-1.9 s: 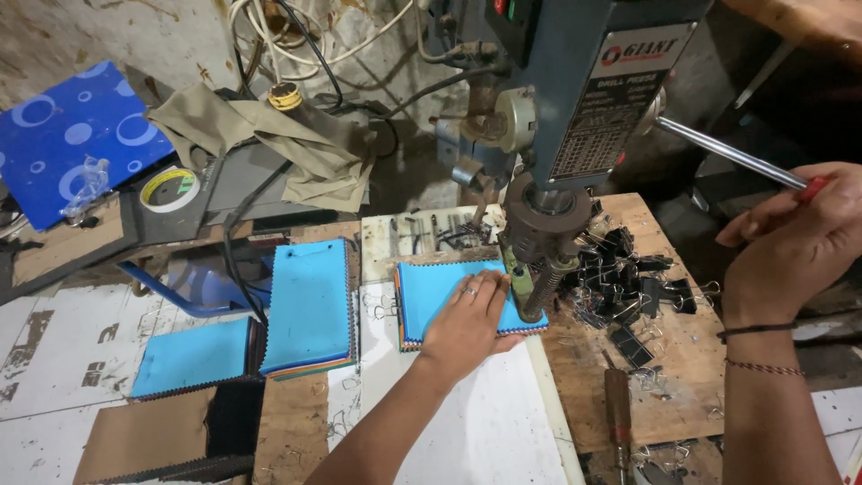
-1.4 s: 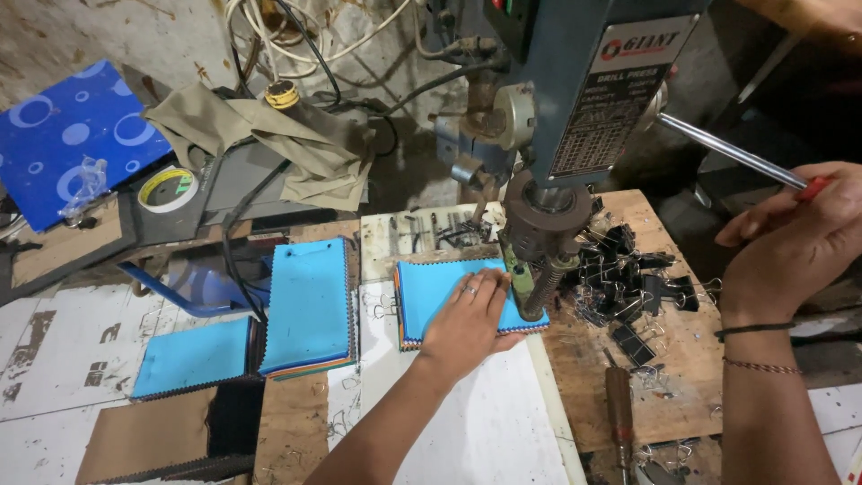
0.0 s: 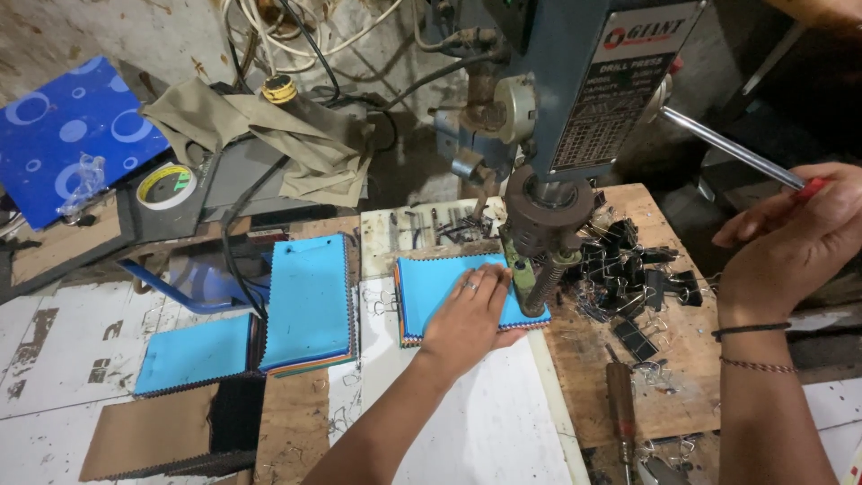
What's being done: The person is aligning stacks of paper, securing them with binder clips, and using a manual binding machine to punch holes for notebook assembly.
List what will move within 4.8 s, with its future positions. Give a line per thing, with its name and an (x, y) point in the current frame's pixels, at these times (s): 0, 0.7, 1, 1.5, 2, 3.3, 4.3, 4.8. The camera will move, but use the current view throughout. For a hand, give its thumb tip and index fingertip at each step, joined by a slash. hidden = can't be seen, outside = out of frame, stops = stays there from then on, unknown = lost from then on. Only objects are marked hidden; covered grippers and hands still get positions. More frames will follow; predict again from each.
drill press feed handle with red knobs: (738, 150) (735, 151) (733, 151) (722, 136) (699, 126) (687, 131) (682, 134) (682, 136)
right hand: (841, 195)/(794, 178) (835, 195)/(789, 183) (838, 192)/(790, 182) (754, 159)/(807, 217) (711, 124)/(751, 193) (704, 140)/(734, 192) (701, 144)/(732, 204) (699, 146)/(723, 205)

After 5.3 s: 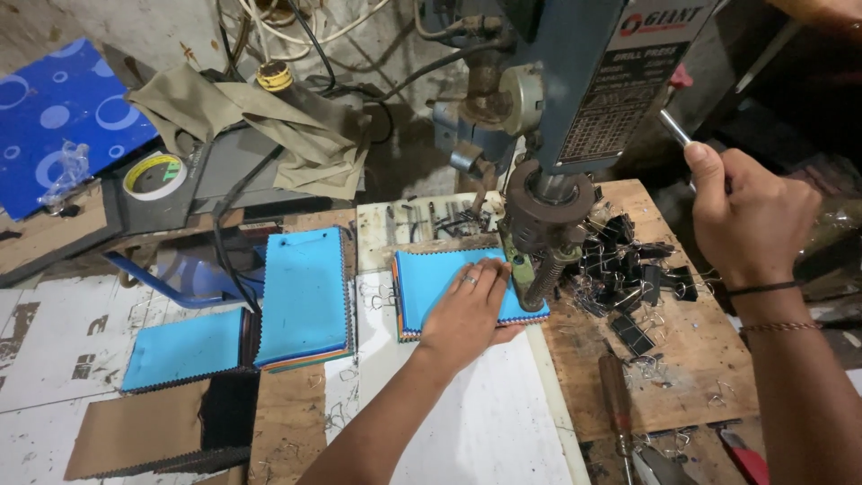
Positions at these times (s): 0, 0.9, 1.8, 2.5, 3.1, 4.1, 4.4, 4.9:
right hand: (698, 145)/(721, 206) (695, 148)/(714, 207) (694, 149)/(711, 206) (692, 150)/(704, 209) (692, 152)/(690, 204) (686, 154)/(693, 211) (673, 165)/(690, 207) (667, 162)/(699, 211)

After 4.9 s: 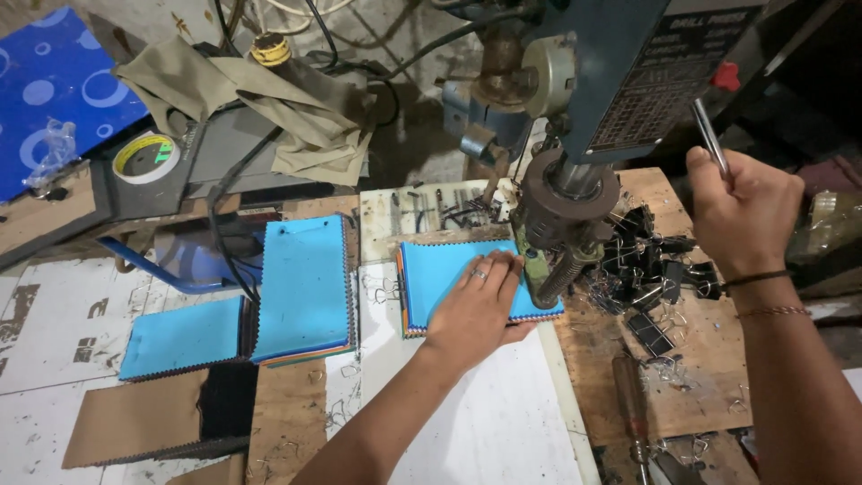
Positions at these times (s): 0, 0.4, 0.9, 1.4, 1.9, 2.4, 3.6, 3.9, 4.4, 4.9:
right hand: (701, 149)/(736, 205) (700, 148)/(728, 205) (695, 147)/(721, 206) (690, 144)/(711, 205) (688, 144)/(706, 202) (688, 142)/(703, 199) (686, 147)/(698, 198) stops

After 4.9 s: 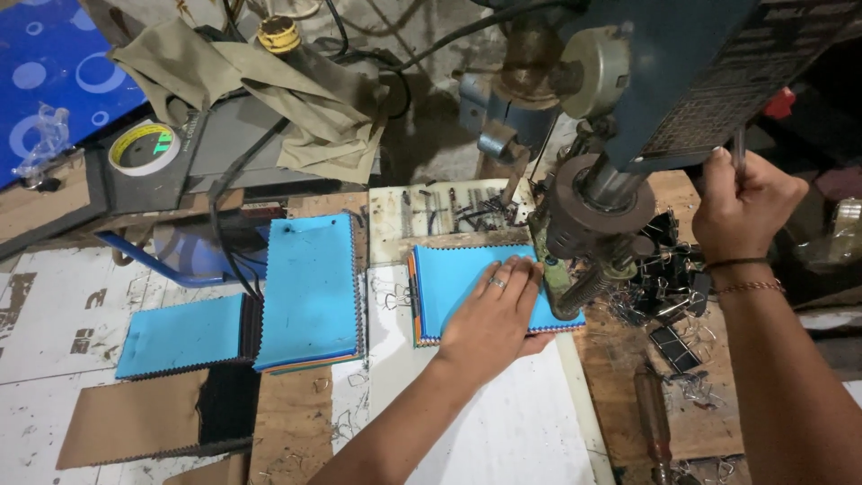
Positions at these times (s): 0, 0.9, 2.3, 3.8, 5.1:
clipped stack of blue and green sheets: (474, 288) (475, 290) (476, 288) (474, 284) (488, 300)
drill press feed handle with red knobs: (739, 148) (733, 160) (728, 162) (720, 152) (735, 148)
left hand: (555, 339)/(537, 268) (555, 337)/(537, 267) (554, 337)/(536, 267) (551, 334)/(531, 262) (467, 337)/(467, 333)
right hand: (721, 148)/(733, 205) (725, 153)/(725, 200) (723, 170)/(727, 172) (830, 13)/(833, 7) (547, 340)/(536, 328)

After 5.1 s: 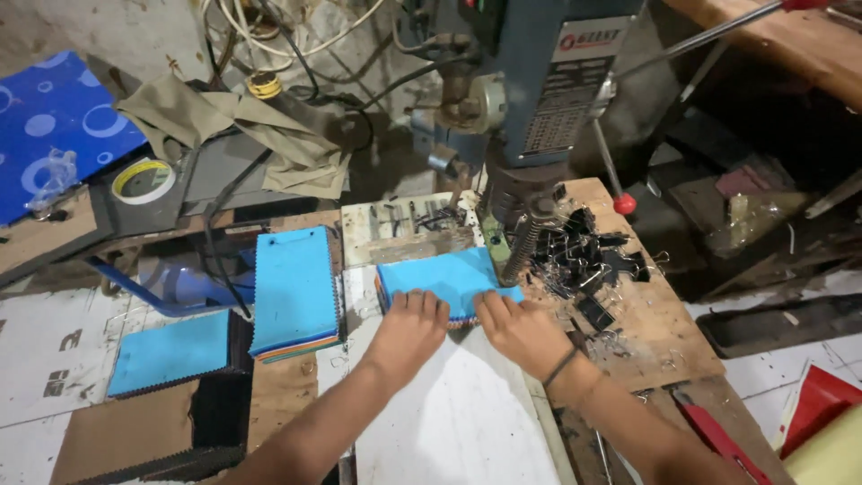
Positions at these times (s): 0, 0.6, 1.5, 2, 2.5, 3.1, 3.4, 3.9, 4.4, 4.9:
clipped stack of blue and green sheets: (446, 286) (488, 447) (483, 465) (484, 468) (478, 465) (479, 460) (480, 461) (481, 458) stops
wooden-handled awl: (593, 411) (587, 391) outside outside (561, 461) (554, 442) (564, 444) (585, 437) (600, 478) (600, 478)
left hand: (431, 317)/(431, 314) (504, 429)/(475, 379) (536, 426)/(516, 400) (538, 434)/(519, 398) (534, 422)/(517, 398) (533, 416)/(512, 404) (531, 413)/(510, 395) (531, 413)/(512, 406) (514, 423)/(476, 408) (432, 476)/(411, 404)
right hand: (494, 313)/(486, 305) (573, 388)/(577, 352) outside outside/(605, 477) outside/(565, 463) outside/(541, 459) outside/(574, 460) (579, 401)/(574, 368) (511, 419)/(509, 390) (526, 416)/(509, 383)

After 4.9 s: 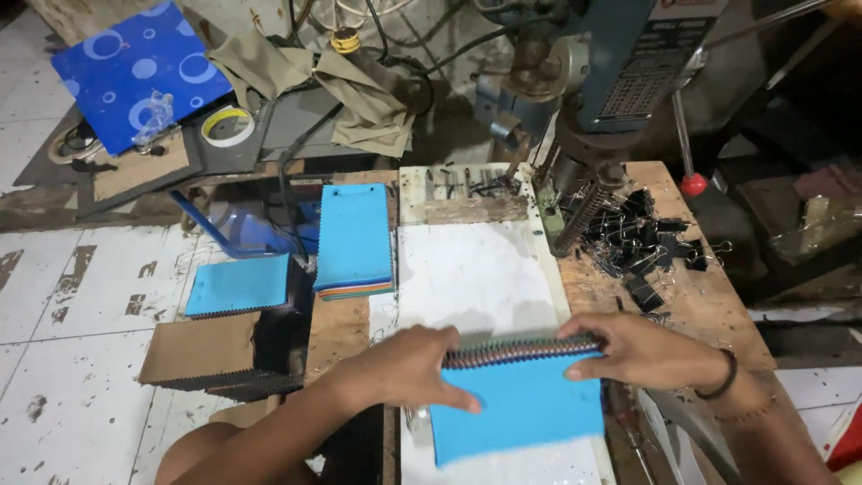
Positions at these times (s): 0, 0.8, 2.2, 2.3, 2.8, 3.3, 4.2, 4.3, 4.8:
clipped stack of blue and green sheets: (517, 400) (511, 381) (507, 389) (505, 387) (502, 391) (501, 394) (503, 394) (504, 389) (523, 293)
left hand: (477, 408)/(458, 350) (451, 420)/(451, 378) (438, 426)/(413, 414) (436, 430)/(415, 418) (420, 369)/(382, 397) (444, 375)/(424, 382) (439, 386)/(416, 373) (439, 377)/(414, 363) (458, 275)/(438, 261)
right hand: (569, 372)/(553, 343) (574, 441)/(561, 400) (552, 358)/(570, 378) (549, 357)/(575, 360) (553, 359)/(576, 336) (548, 363)/(576, 337) (552, 361)/(566, 335) (554, 357)/(567, 332) (572, 276)/(593, 269)

